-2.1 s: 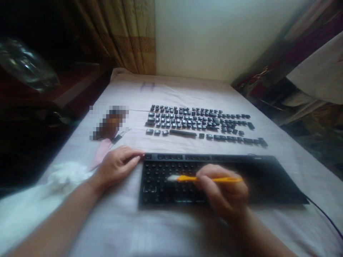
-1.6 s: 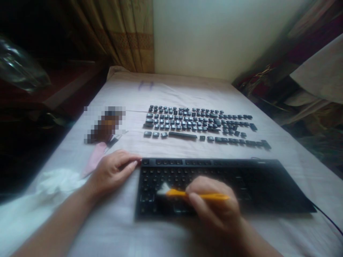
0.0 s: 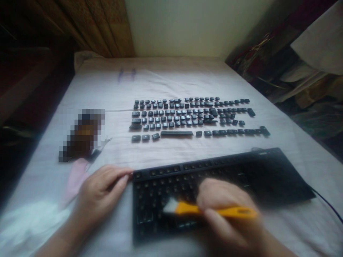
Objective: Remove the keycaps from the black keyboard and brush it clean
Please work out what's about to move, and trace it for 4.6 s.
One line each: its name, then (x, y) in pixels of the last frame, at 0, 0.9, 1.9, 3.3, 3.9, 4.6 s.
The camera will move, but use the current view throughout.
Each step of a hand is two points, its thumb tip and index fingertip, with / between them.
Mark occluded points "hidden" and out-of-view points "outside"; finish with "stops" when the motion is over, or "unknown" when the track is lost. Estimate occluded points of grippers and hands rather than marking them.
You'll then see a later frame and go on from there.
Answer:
small yellow-handled brush: (209, 211) (208, 218) (221, 215) (218, 209) (211, 204) (235, 196)
right hand: (206, 207)/(206, 224) (205, 211)/(203, 227) (218, 206)/(222, 227) (216, 202)/(219, 222) (211, 199)/(208, 210) (233, 189)/(230, 201)

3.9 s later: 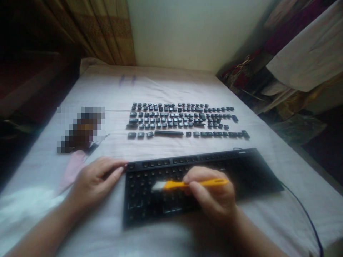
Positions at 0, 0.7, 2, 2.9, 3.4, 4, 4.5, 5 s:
small yellow-handled brush: (190, 184) (211, 180) (200, 185) (213, 179) (215, 179) (218, 180) (214, 182) (212, 183)
right hand: (191, 181)/(187, 189) (210, 175)/(207, 184) (201, 185)/(196, 190) (212, 177)/(206, 181) (214, 176)/(209, 183) (217, 176)/(211, 183) (214, 179)/(209, 188) (213, 180)/(206, 187)

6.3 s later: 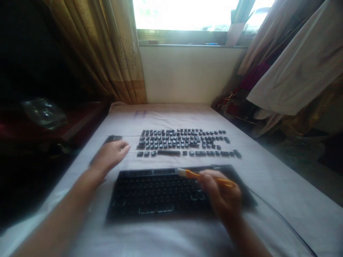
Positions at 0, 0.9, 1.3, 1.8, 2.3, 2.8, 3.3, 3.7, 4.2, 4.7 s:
small yellow-handled brush: (205, 178) (191, 189) (188, 188) (193, 184) (188, 187) (191, 187) (186, 187) (185, 188) (190, 187) (185, 189)
left hand: (129, 148)/(129, 151) (137, 152)/(136, 155) stops
right hand: (205, 177)/(199, 177) (190, 187)/(186, 191) (187, 189)/(182, 190) (192, 185)/(187, 186) (188, 187)/(182, 189) (190, 186)/(186, 189) (185, 188)/(178, 189) (184, 190)/(177, 190) (189, 187)/(184, 189) (183, 189)/(177, 191)

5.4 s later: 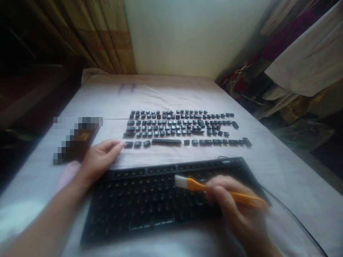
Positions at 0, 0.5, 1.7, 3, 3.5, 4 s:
small yellow-handled brush: (219, 192) (212, 189) (204, 194) (208, 194) (203, 197) (208, 194)
right hand: (212, 186)/(208, 194) (208, 187)/(202, 187) (201, 195)/(196, 199) (206, 192)/(200, 197) (202, 196)/(195, 200) (206, 193)/(200, 198)

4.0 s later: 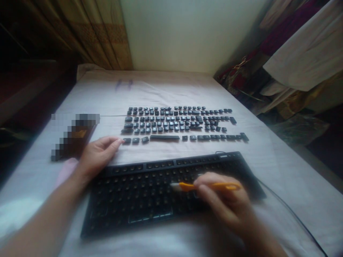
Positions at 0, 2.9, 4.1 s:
small yellow-handled brush: (205, 187) (210, 185) (236, 168)
right hand: (202, 186)/(196, 191) (200, 183)/(195, 188) (224, 163)/(216, 161)

